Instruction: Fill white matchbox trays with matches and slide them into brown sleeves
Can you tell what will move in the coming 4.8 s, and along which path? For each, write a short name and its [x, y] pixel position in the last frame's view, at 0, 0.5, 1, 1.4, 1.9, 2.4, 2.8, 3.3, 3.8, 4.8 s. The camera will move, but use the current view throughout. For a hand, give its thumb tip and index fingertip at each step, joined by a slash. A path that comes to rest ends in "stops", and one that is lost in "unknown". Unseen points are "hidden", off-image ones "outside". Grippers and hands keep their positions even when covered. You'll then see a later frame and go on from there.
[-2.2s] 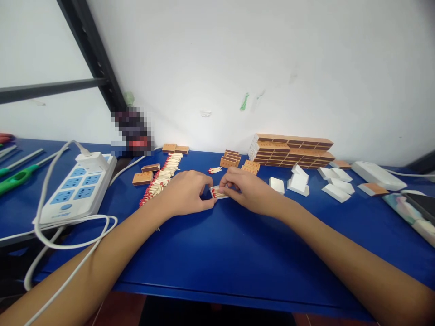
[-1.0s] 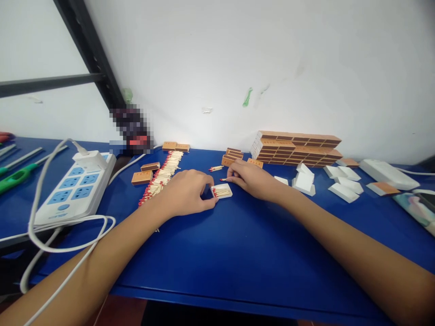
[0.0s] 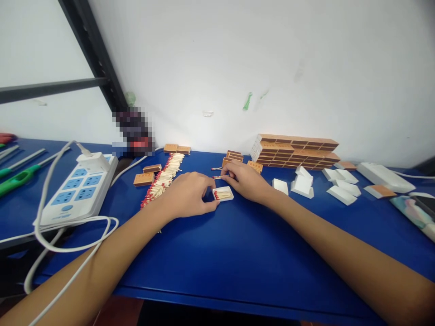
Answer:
white matchbox tray: [223, 194] [223, 195] [223, 194] [220, 192] [220, 191] [220, 191] [220, 191] [212, 175] [198, 158] [199, 159]
red-tipped match: [216, 168] [216, 168] [216, 168] [216, 168] [216, 168] [218, 172] [222, 180] hidden hidden hidden
red-tipped match: hidden hidden hidden hidden hidden hidden hidden [188, 208] [177, 213] [167, 222]
left hand: [216, 201]/[212, 198] [217, 204]/[211, 201] [214, 202]/[211, 198] [213, 199]/[209, 195] [213, 198]/[208, 195] [213, 199]/[209, 195] [214, 199]/[210, 195] [207, 184]/[201, 180] [192, 166]/[188, 162] [193, 167]/[189, 164]
right hand: [224, 176]/[223, 178] [219, 180]/[221, 183] [221, 179]/[224, 182] [219, 181]/[222, 183] [222, 182]/[225, 185] [220, 173]/[220, 173] [223, 180]/[227, 184] [222, 178]/[225, 183] [185, 210]/[189, 213] [168, 222]/[177, 223]

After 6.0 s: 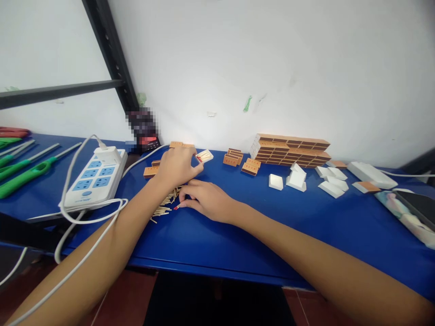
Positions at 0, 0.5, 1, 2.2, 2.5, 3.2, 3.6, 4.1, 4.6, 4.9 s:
white matchbox tray: [205, 157] [210, 167] [201, 153] [215, 169] [218, 171] [207, 158] [206, 160] [207, 163] [212, 171] [217, 173]
red-tipped match: [178, 206] [213, 163] hidden hidden hidden hidden hidden hidden hidden hidden
red-tipped match: hidden hidden [184, 187] [217, 164] [218, 168] hidden hidden hidden hidden hidden
red-tipped match: hidden hidden hidden hidden hidden hidden [213, 189] [211, 189] [222, 170] [219, 170]
left hand: [199, 164]/[196, 160] [206, 172]/[202, 168] [198, 160]/[196, 153] [209, 175]/[208, 170] [212, 176]/[210, 171] [202, 165]/[199, 163] [203, 166]/[199, 163] [202, 168]/[199, 166] [207, 177]/[205, 173] [212, 178]/[209, 175]
right hand: [180, 206]/[182, 205] [215, 164]/[217, 166] [191, 186]/[196, 184] [225, 165]/[226, 167] [222, 167]/[223, 168] [195, 193]/[196, 194] [222, 186]/[225, 188] [216, 189]/[221, 190] [227, 170]/[231, 173] [222, 168]/[224, 171]

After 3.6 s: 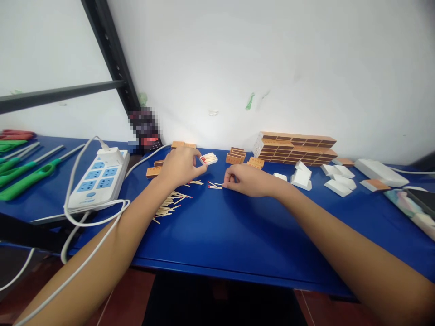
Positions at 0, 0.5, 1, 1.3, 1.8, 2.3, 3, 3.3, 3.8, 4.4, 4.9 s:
white matchbox tray: [209, 158] [209, 161] [215, 170] [220, 172] [211, 160] [211, 159] [210, 158] [208, 160] [219, 171] [207, 154] [215, 167]
red-tipped match: [216, 187] [214, 187] [225, 169] [222, 168] hidden hidden hidden hidden hidden hidden hidden
red-tipped match: [213, 185] [213, 185] [213, 185] [213, 185] [213, 185] [213, 185] [208, 181] [217, 175] [224, 167] hidden hidden
red-tipped match: hidden hidden hidden hidden [197, 182] [197, 182] [197, 182] [197, 182] [198, 183] [200, 183] [220, 166]
left hand: [205, 165]/[201, 162] [205, 167]/[201, 165] [210, 176]/[208, 172] [215, 177]/[212, 174] [206, 166]/[202, 164] [206, 166]/[203, 164] [205, 165]/[202, 162] [205, 166]/[201, 164] [214, 175]/[212, 171] [204, 160]/[200, 159] [210, 172]/[208, 170]
right hand: [225, 185]/[228, 187] [219, 188]/[224, 189] [230, 169]/[234, 171] [225, 166]/[227, 169] [221, 171]/[226, 180] [227, 181]/[228, 183] [209, 181]/[212, 179] [218, 173]/[220, 175] [222, 164]/[222, 166] [206, 181]/[209, 184] [226, 165]/[227, 166]

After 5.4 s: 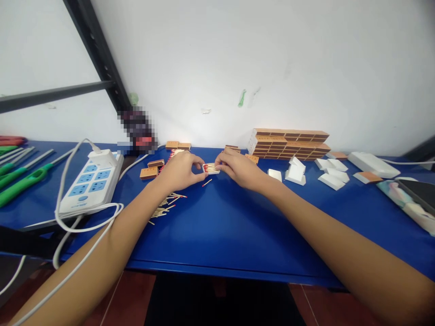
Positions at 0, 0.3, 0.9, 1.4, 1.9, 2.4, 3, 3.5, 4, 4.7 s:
white matchbox tray: [211, 168] [203, 158] [199, 154] [199, 152] [199, 154] [208, 167] [213, 176] [229, 188] stops
red-tipped match: hidden hidden [179, 186] [176, 188] [193, 186] [210, 164] hidden hidden hidden hidden
left hand: [207, 174]/[206, 173] [199, 165]/[196, 162] [194, 161]/[192, 161] [196, 159]/[192, 160] [195, 161]/[191, 160] [204, 173]/[202, 169] [207, 180]/[206, 177] [223, 195]/[223, 190] stops
right hand: [219, 166]/[217, 168] [213, 171]/[213, 172] [185, 188]/[189, 189] [181, 187]/[181, 184] [194, 184]/[199, 184] [214, 166]/[215, 167] [212, 170]/[217, 171] [234, 197]/[233, 186] [236, 189]/[236, 185] [236, 187]/[229, 188]

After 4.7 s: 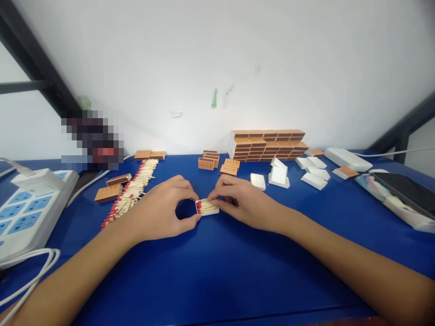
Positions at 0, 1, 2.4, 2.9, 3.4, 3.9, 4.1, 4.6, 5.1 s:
white matchbox tray: [207, 207] [206, 208] [205, 209] [206, 207] [206, 207] [207, 209] [197, 193] [199, 190] [196, 177]
brown matchbox sleeve: [230, 168] [230, 168] [230, 168] [230, 168] [226, 169] [226, 179] [224, 185] [216, 185] [218, 173]
left hand: [199, 215]/[200, 210] [199, 214]/[200, 210] [197, 214]/[199, 212] [198, 214]/[201, 209] [198, 215]/[200, 209] [203, 217]/[202, 208] [193, 201]/[192, 196] [195, 198]/[197, 189] [195, 182]/[192, 172]
right hand: [216, 203]/[207, 205] [213, 207]/[201, 209] [215, 214]/[199, 217] [217, 206]/[208, 210] [226, 181]/[222, 181] [227, 183]/[233, 178] [226, 191]/[226, 179] [220, 193]/[214, 180] [222, 182]/[219, 165]

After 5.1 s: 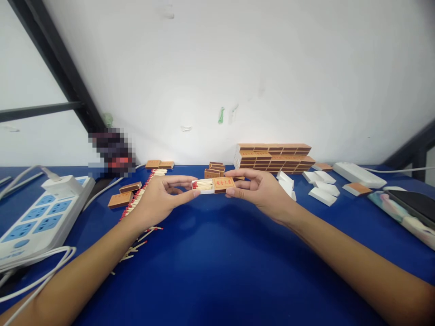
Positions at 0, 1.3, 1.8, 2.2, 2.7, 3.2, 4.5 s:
white matchbox tray: [203, 187] [204, 188] [205, 191] [204, 197] [205, 197] [203, 196] [199, 215]
brown matchbox sleeve: [224, 184] [223, 185] [220, 189] [216, 196] [217, 195] [215, 195] [212, 210]
left hand: [201, 191]/[199, 181] [204, 192]/[206, 185] [207, 195]/[207, 182] [210, 208]/[210, 186] [207, 195]/[211, 190] [207, 197]/[211, 188] [207, 205]/[223, 206]
right hand: [227, 192]/[225, 175] [226, 193]/[224, 176] [224, 198]/[221, 181] [221, 206]/[216, 188] [220, 208]/[218, 186] [216, 206]/[219, 188] [205, 232]/[205, 203]

